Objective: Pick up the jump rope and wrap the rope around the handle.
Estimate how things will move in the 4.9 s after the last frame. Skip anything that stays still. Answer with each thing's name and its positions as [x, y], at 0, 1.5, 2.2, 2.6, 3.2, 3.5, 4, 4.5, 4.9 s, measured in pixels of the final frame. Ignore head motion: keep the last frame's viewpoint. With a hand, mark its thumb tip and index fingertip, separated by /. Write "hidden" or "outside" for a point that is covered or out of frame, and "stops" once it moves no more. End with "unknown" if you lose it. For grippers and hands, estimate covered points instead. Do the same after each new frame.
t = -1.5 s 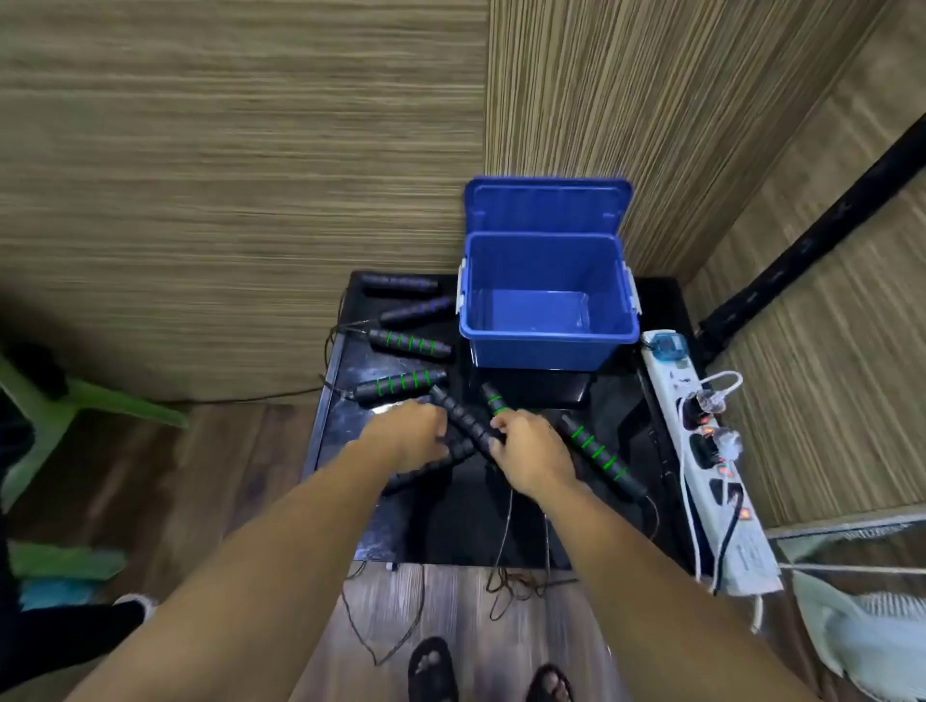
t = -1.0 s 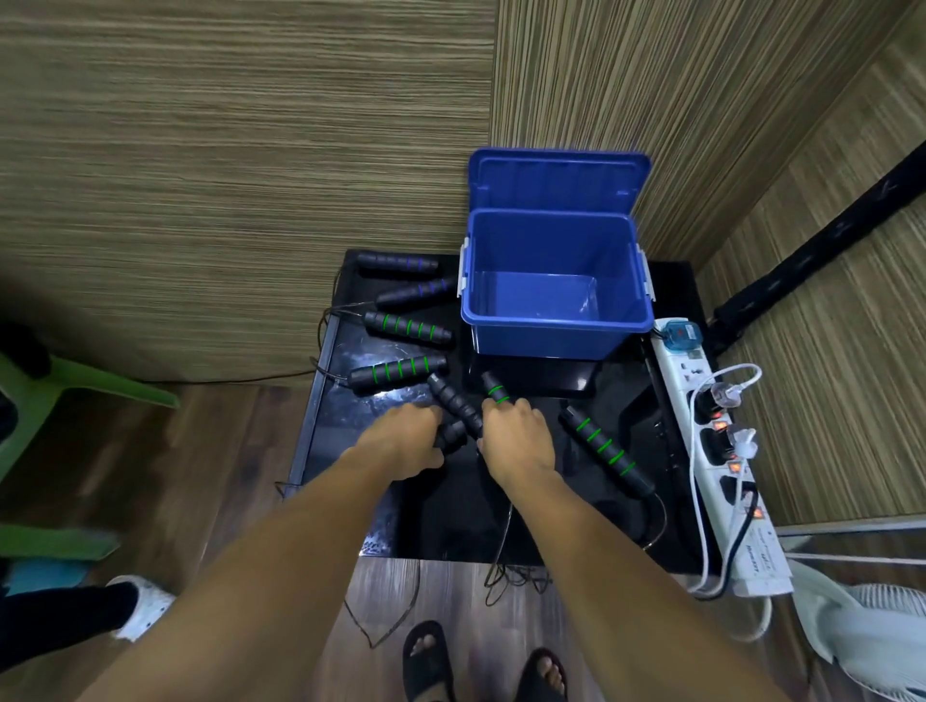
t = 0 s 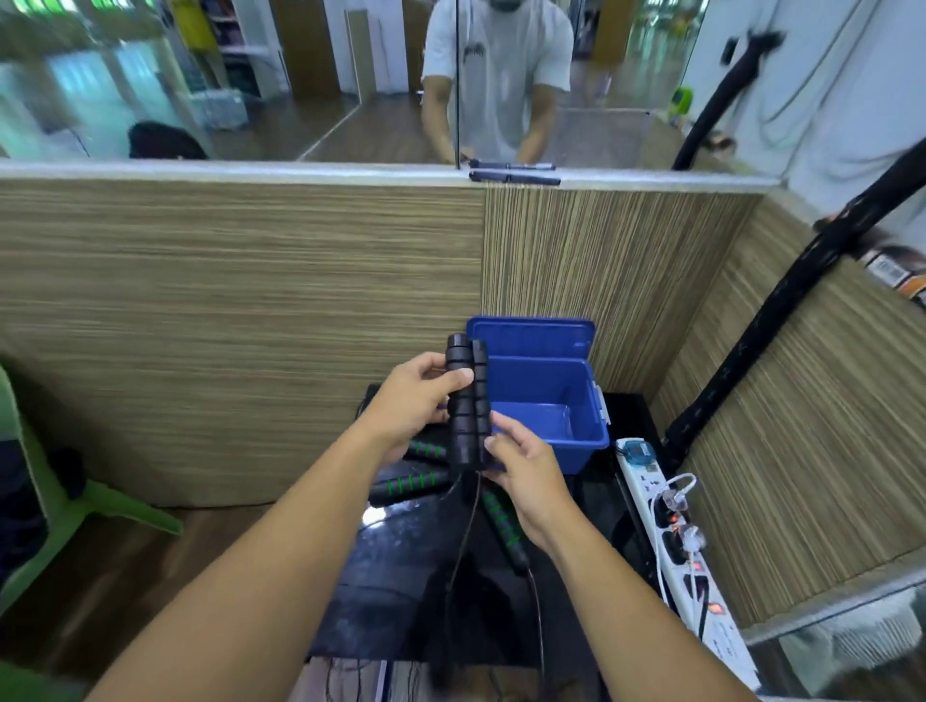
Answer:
jump rope with all-black foam handles: [467, 402] [522, 324] [521, 328] [490, 235] [512, 206] [502, 320] [525, 332] [552, 324] [571, 338]
left hand: [471, 373]/[470, 369] [471, 348]/[478, 338] [534, 345]/[518, 355] [522, 233]/[527, 243] [527, 237]/[483, 229] [483, 333]/[480, 308] [502, 338]/[518, 310] [532, 363]/[516, 317] [556, 394]/[540, 321]
right hand: [487, 439]/[478, 413] [578, 327]/[566, 302] [610, 301]/[591, 290] [547, 366]/[518, 387] [540, 381]/[540, 403] [559, 325]/[546, 325] [552, 281]/[555, 285] [564, 335]/[552, 359] [609, 333]/[573, 333]

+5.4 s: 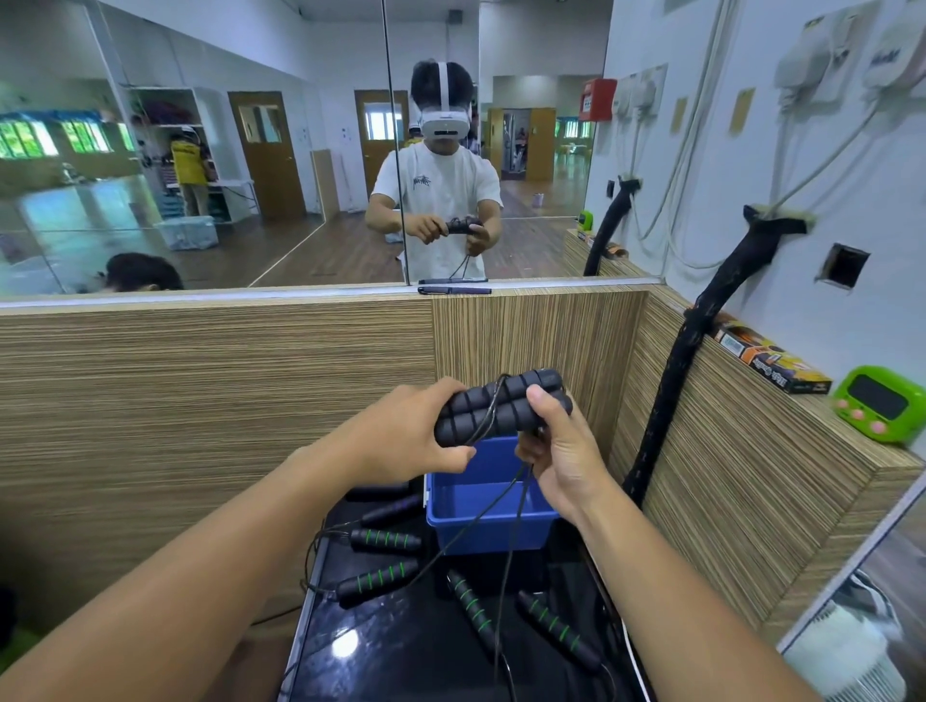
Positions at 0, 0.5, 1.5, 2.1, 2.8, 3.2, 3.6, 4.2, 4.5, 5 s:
jump rope with all-black foam handles: [499, 410] [539, 412] [523, 408] [452, 397] [487, 451] [464, 359] [449, 416] [470, 454] [459, 400] [431, 382]
left hand: [472, 451]/[466, 409] [515, 463]/[502, 408] [499, 459]/[494, 392] [442, 427]/[439, 371] [454, 486]/[474, 417] [464, 392]/[448, 340] [429, 447]/[459, 380] [445, 491]/[466, 421] [445, 437]/[451, 369] [424, 416]/[435, 356]
right hand: [535, 383]/[519, 395] [516, 413]/[507, 415] [518, 416]/[520, 435] [475, 456]/[475, 475] [502, 419]/[498, 426] [468, 420]/[451, 435] [483, 428]/[483, 446] [484, 399]/[485, 406] [477, 411]/[476, 429] [460, 446]/[464, 464]

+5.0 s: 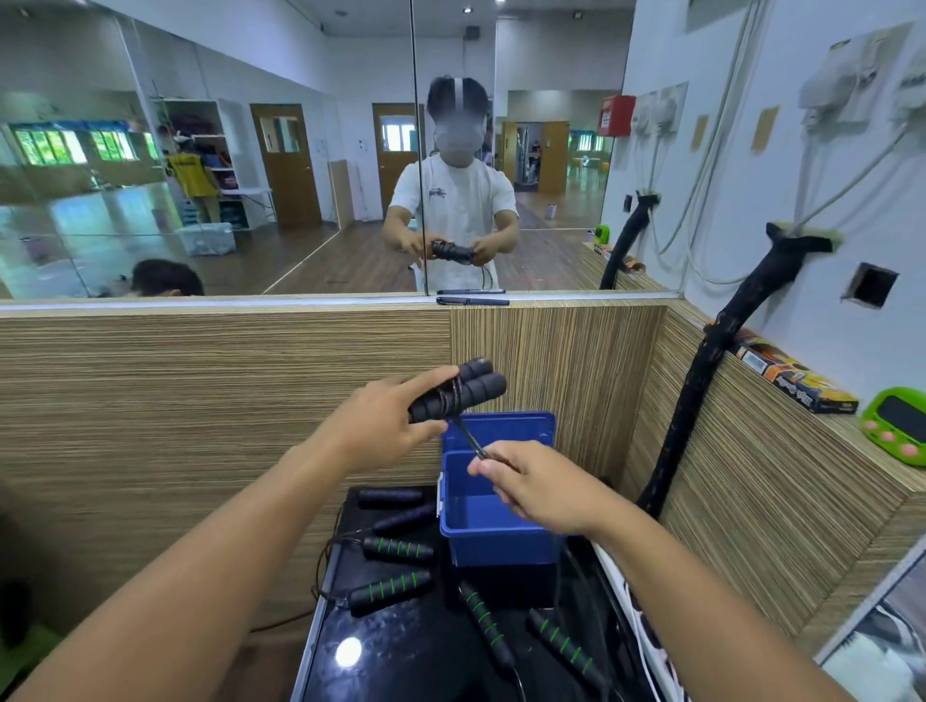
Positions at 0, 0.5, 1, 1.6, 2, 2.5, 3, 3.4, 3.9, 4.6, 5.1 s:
jump rope with all-black foam handles: [453, 392] [483, 458] [457, 372] [494, 446] [506, 419] [463, 369] [475, 460] [491, 510] [475, 433] [463, 430] [406, 395]
left hand: [445, 426]/[457, 367] [455, 492]/[489, 425] [457, 405]/[453, 349] [466, 466]/[491, 416] [478, 442]/[498, 394] [462, 384]/[452, 346] [463, 487]/[485, 441] [463, 527]/[495, 475] [458, 449]/[467, 426] [460, 412]/[472, 434] [399, 378]/[418, 393]
right hand: [482, 457]/[484, 475] [515, 416]/[511, 418] [486, 452]/[484, 466] [513, 406]/[514, 409] [532, 412]/[523, 411] [509, 454]/[492, 459] [508, 420]/[511, 431] [515, 444]/[514, 449] [491, 453]/[474, 436] [501, 432]/[500, 480] [499, 465]/[493, 479]

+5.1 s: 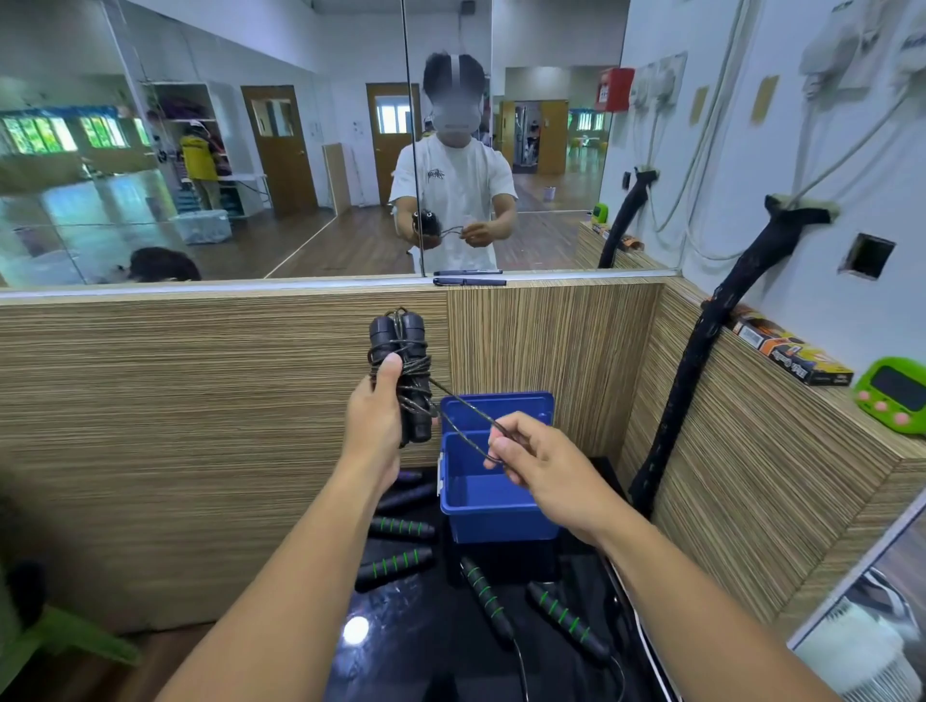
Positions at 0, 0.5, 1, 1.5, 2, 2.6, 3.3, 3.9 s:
jump rope with all-black foam handles: [402, 373] [408, 378] [422, 367] [467, 391] [469, 394] [475, 407] [479, 430] [459, 431]
left hand: [395, 357]/[415, 371] [397, 363]/[411, 371] [413, 348]/[417, 368] [477, 381]/[461, 397] [477, 383]/[461, 399] [481, 396]/[486, 393] [482, 418]/[488, 414] [458, 417]/[468, 419]
right hand: [496, 440]/[490, 454] [512, 423]/[497, 442] [519, 436]/[494, 428] [535, 394]/[521, 369] [511, 377]/[505, 354] [503, 361]/[510, 339] [485, 374]/[495, 368] [502, 426]/[472, 402]

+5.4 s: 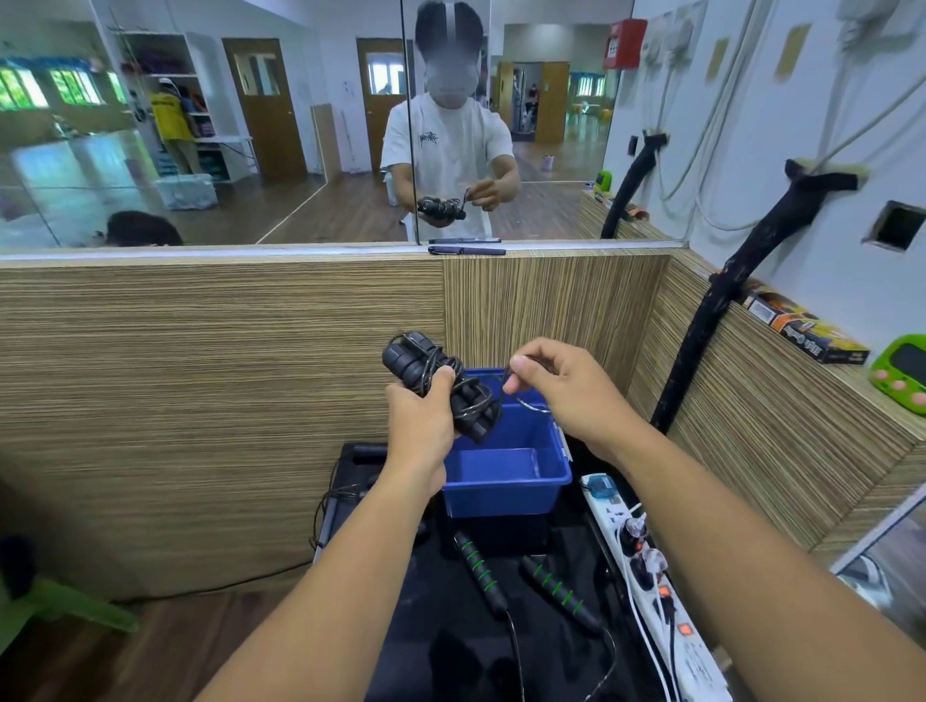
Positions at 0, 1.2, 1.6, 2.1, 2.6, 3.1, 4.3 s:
jump rope with all-black foam handles: [443, 384] [435, 359] [437, 358] [451, 378] [473, 372] [462, 395] [436, 404]
left hand: [448, 366]/[435, 379] [432, 339]/[420, 352] [447, 347]/[423, 350] [459, 364]/[453, 361] [483, 365]/[471, 349] [465, 384]/[477, 388] [444, 393]/[435, 382]
right hand: [515, 361]/[509, 379] [495, 403]/[495, 405] [490, 386]/[495, 388] [494, 367]/[498, 372] [507, 343]/[507, 351] [493, 353]/[521, 365] [481, 388]/[495, 403]

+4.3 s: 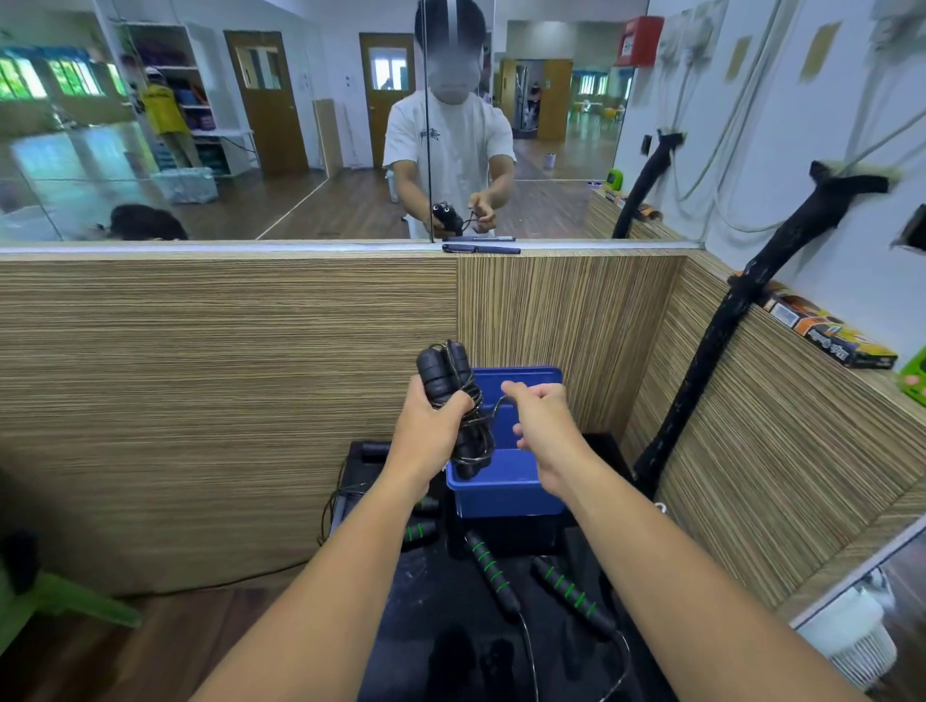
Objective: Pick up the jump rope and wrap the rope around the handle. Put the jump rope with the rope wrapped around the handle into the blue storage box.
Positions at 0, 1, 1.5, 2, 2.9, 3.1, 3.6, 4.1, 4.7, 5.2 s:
jump rope with all-black foam handles: [457, 405] [475, 392] [477, 421] [481, 432] [483, 450] [476, 452] [473, 463] stops
left hand: [465, 394]/[455, 383] [453, 384]/[470, 388] [472, 401]/[466, 416] [468, 414]/[473, 434] [451, 447]/[448, 445] [452, 445]/[445, 441] stops
right hand: [503, 389]/[517, 404] [487, 394]/[489, 365] [486, 409]/[469, 420] [482, 439]/[488, 429] [481, 450]/[488, 455] [472, 458]/[482, 460] [487, 455]/[484, 468] [473, 455]/[482, 462] [469, 470]/[472, 476] [473, 462]/[486, 460]

